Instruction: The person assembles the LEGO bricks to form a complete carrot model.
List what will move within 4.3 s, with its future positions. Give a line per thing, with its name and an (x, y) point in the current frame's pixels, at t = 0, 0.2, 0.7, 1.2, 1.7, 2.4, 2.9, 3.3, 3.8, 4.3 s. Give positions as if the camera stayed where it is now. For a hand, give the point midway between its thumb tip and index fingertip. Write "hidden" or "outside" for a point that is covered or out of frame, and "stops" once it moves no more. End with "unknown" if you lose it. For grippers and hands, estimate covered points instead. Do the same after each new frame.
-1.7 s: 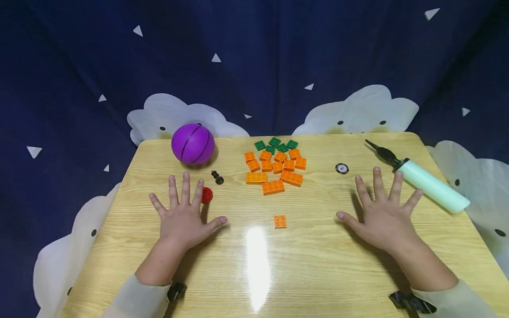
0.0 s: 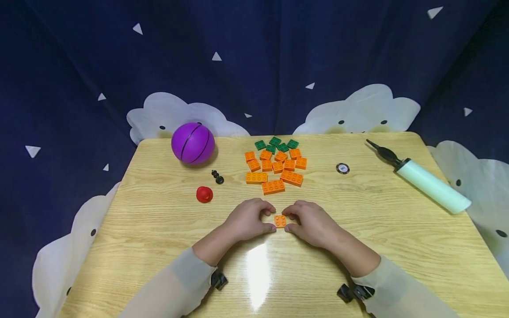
small square orange brick: (280, 221) (280, 218) (279, 210) stops
long orange brick: (273, 186) (273, 186) (273, 186) (273, 186) (273, 186) (278, 189) (284, 193) (282, 199) (279, 204) (280, 206)
left hand: (277, 220) (277, 219) (278, 212) (278, 211) (278, 211) (278, 211) (273, 204) (275, 200) (276, 204) (277, 207)
right hand: (286, 220) (286, 218) (285, 211) (286, 193) (280, 185) (285, 188) (290, 193) (289, 199) (287, 205) (287, 208)

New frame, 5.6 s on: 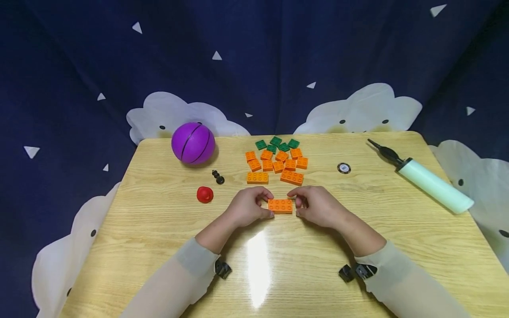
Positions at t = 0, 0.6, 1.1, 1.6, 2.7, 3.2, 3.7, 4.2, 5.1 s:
long orange brick: (292, 178) (292, 178) (292, 177) (295, 180) (294, 193) (293, 200) stops
right hand: (295, 204) (298, 181) (298, 177) (300, 179) (297, 192) (296, 199) stops

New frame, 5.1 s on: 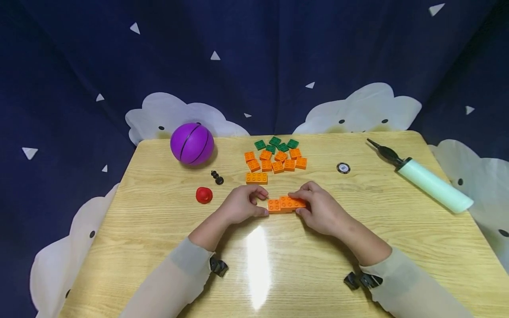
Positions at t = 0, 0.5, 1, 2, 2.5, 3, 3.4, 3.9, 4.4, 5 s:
long yellow-orange brick: (257, 178) (257, 178) (257, 178) (259, 186) (262, 191) (264, 195) (267, 200) stops
left hand: (270, 204) (261, 186) (259, 179) (260, 187) (262, 192) (264, 196) (268, 200) (271, 204) stops

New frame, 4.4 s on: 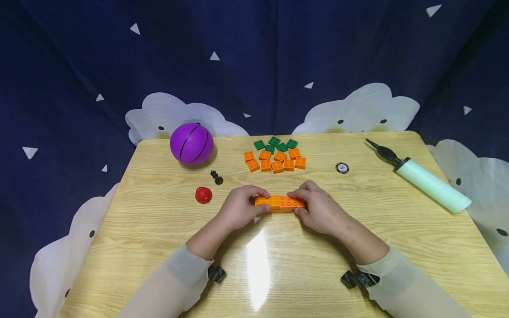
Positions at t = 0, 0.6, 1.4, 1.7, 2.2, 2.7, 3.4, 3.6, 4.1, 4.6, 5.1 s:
small square orange brick: (300, 163) (300, 163) (300, 163) (300, 163) (300, 163) (300, 163) (303, 170) (303, 173) (301, 181) (301, 189) (299, 197)
right hand: (294, 201) (293, 201) (305, 193) (304, 182) (304, 169) (303, 163) (305, 167) (305, 170) (302, 179) (301, 186) (300, 195)

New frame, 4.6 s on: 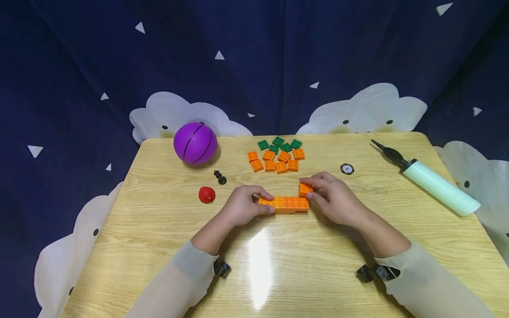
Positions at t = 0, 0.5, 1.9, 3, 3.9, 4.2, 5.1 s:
small square orange brick: (305, 190) (304, 199) stops
right hand: (306, 187) (304, 196) (302, 201) (302, 179) (297, 167) (295, 167) (299, 171)

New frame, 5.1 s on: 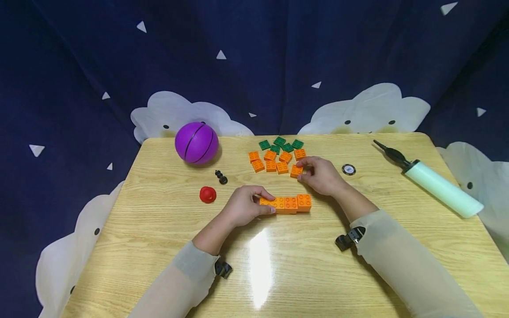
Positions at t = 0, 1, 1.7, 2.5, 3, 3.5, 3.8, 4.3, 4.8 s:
small square orange brick: (297, 171) (296, 182) (293, 189) (291, 198) stops
right hand: (300, 171) (300, 180) (295, 186) (293, 197) (294, 200) (293, 201) (293, 201) (303, 203) (304, 201)

